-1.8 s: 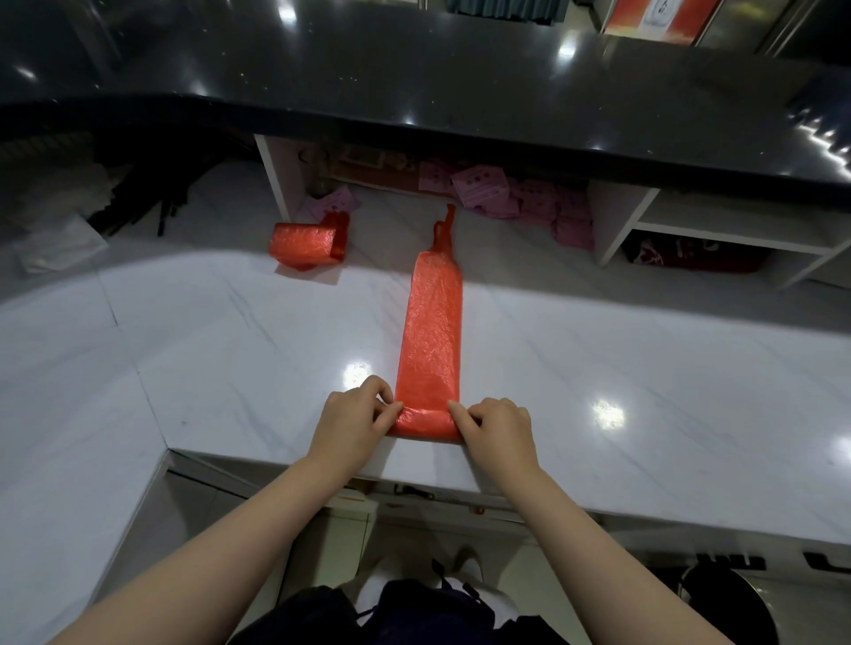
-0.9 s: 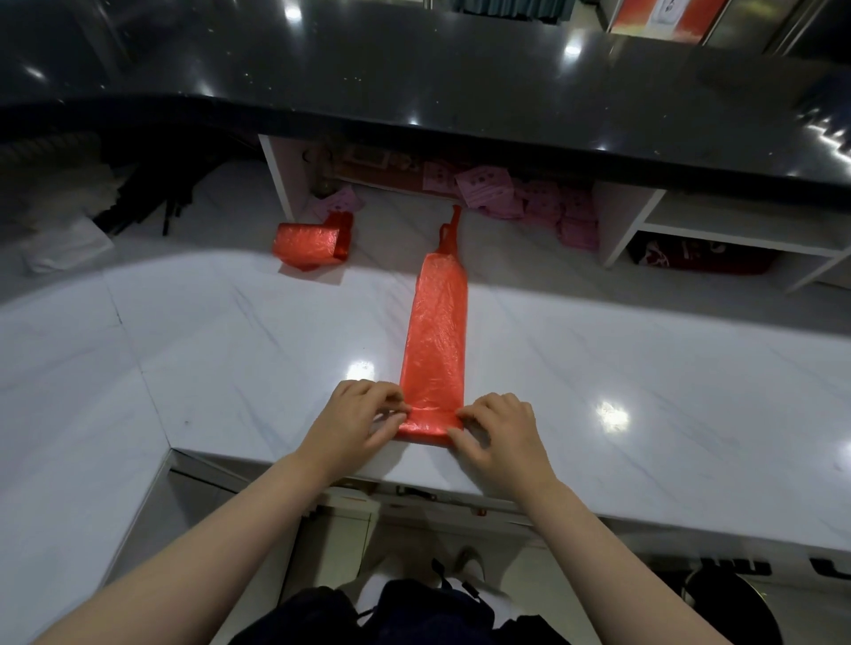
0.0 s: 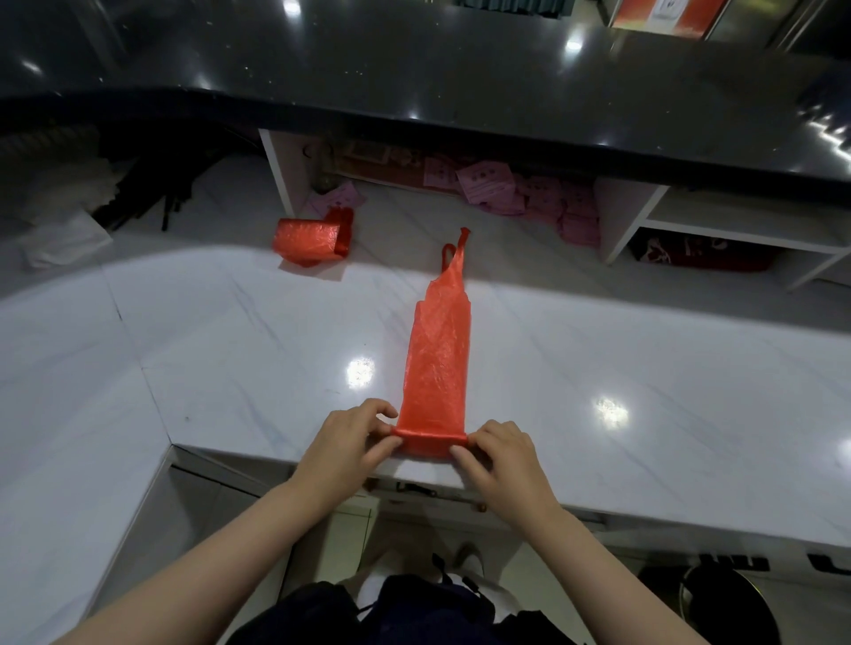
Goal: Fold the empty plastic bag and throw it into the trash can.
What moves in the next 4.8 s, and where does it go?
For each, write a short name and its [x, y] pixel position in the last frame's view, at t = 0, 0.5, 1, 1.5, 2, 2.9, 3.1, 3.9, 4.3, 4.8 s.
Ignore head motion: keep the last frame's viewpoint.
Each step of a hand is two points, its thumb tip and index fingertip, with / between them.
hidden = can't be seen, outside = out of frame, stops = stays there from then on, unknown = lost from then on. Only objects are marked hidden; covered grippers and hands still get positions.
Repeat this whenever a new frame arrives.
red plastic bag: [437, 366] [444, 361] [445, 366] [434, 390] [441, 384] [446, 384] [443, 403] [446, 398] [443, 402] [442, 405]
left hand: [400, 436]/[397, 415] [408, 409]/[397, 402] [414, 420]/[409, 410] [397, 486]/[405, 452] [412, 423]/[405, 417] [418, 430]/[420, 414] [409, 473]/[415, 442] [420, 417]/[410, 399] [421, 434]/[418, 422] [413, 440]/[416, 431]
right hand: [452, 445]/[459, 453] [453, 418]/[471, 441] [447, 427]/[455, 423] [450, 497]/[459, 454] [464, 435]/[475, 467] [449, 456]/[464, 431] [454, 477]/[466, 452] [463, 423]/[481, 438] [453, 450]/[466, 427] [463, 453]/[466, 443]

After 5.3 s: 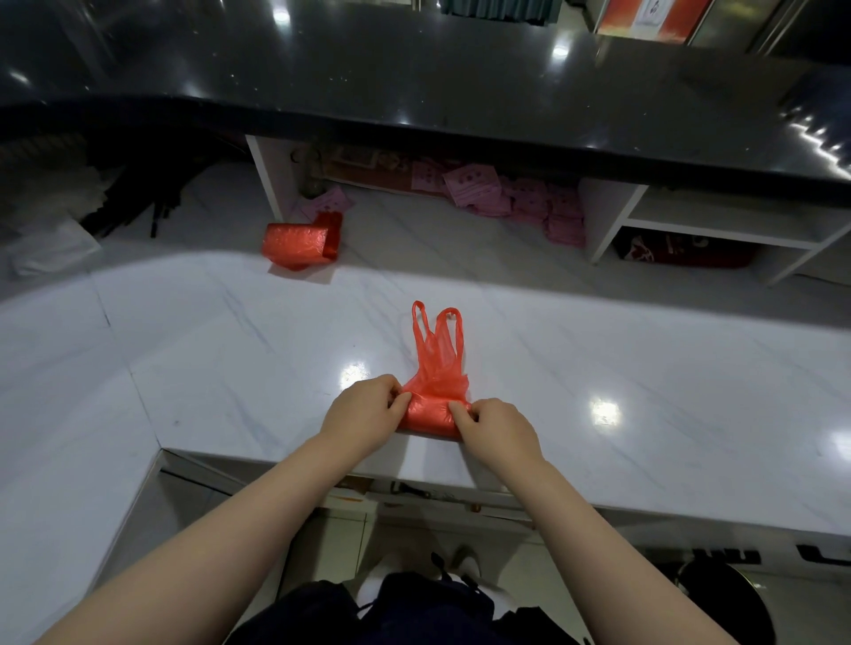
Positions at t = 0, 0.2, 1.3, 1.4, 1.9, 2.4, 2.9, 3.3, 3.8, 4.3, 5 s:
red plastic bag: [435, 396] [434, 395] [430, 411] [430, 412] [423, 417] [428, 416] [422, 404] [417, 402] [404, 387] [397, 328] [392, 327]
folded red plastic bag: [300, 243] [300, 243] [300, 243] [300, 243] [300, 243] [300, 243] [300, 243] [300, 243] [300, 243] [319, 235] [323, 268]
left hand: [407, 388]/[400, 391] [407, 390]/[394, 381] [397, 414]/[395, 415] [399, 405]/[394, 408] [398, 422]/[404, 413] [406, 420]/[412, 420] [404, 397]/[394, 377] [405, 396]/[404, 391] [375, 366]/[389, 370] [312, 246]/[307, 211] [323, 280]/[327, 249]
right hand: [451, 401]/[464, 430] [451, 398]/[472, 418] [455, 419]/[464, 442] [455, 409]/[466, 440] [448, 416]/[453, 403] [449, 426]/[453, 421] [445, 386]/[458, 380] [427, 427]/[428, 390] [432, 417]/[424, 388] [416, 337]/[402, 322] [410, 338]/[397, 315]

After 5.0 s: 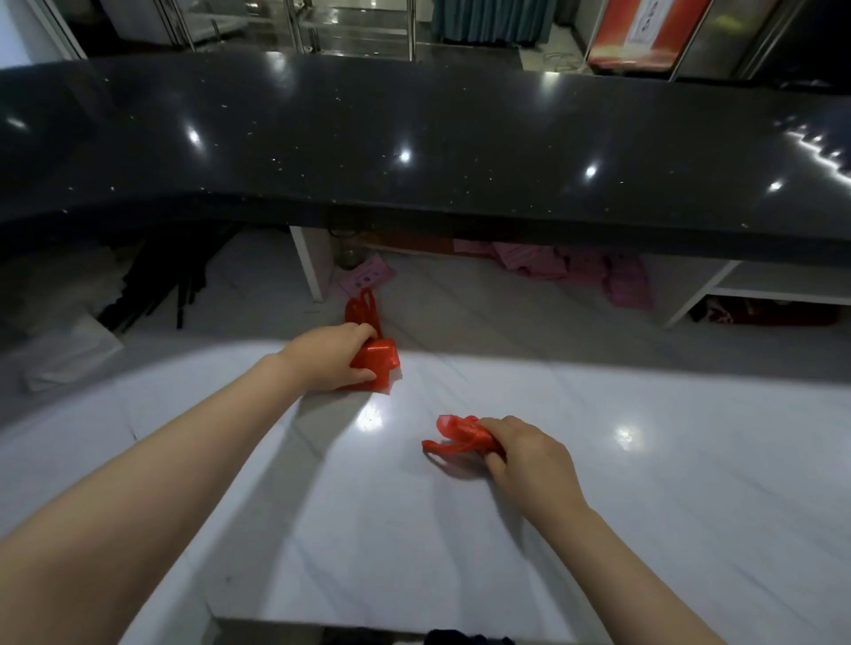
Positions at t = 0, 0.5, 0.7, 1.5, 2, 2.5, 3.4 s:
red plastic bag: [465, 435] [507, 454] [563, 487] outside outside outside outside
folded red plastic bag: [372, 356] [418, 419] [452, 445] outside outside outside outside
left hand: [377, 376]/[376, 336] [416, 453]/[423, 406] [462, 484]/[458, 446] outside outside outside outside
right hand: [489, 450]/[470, 420] [524, 476]/[508, 448] [576, 508]/[566, 482] outside outside outside outside

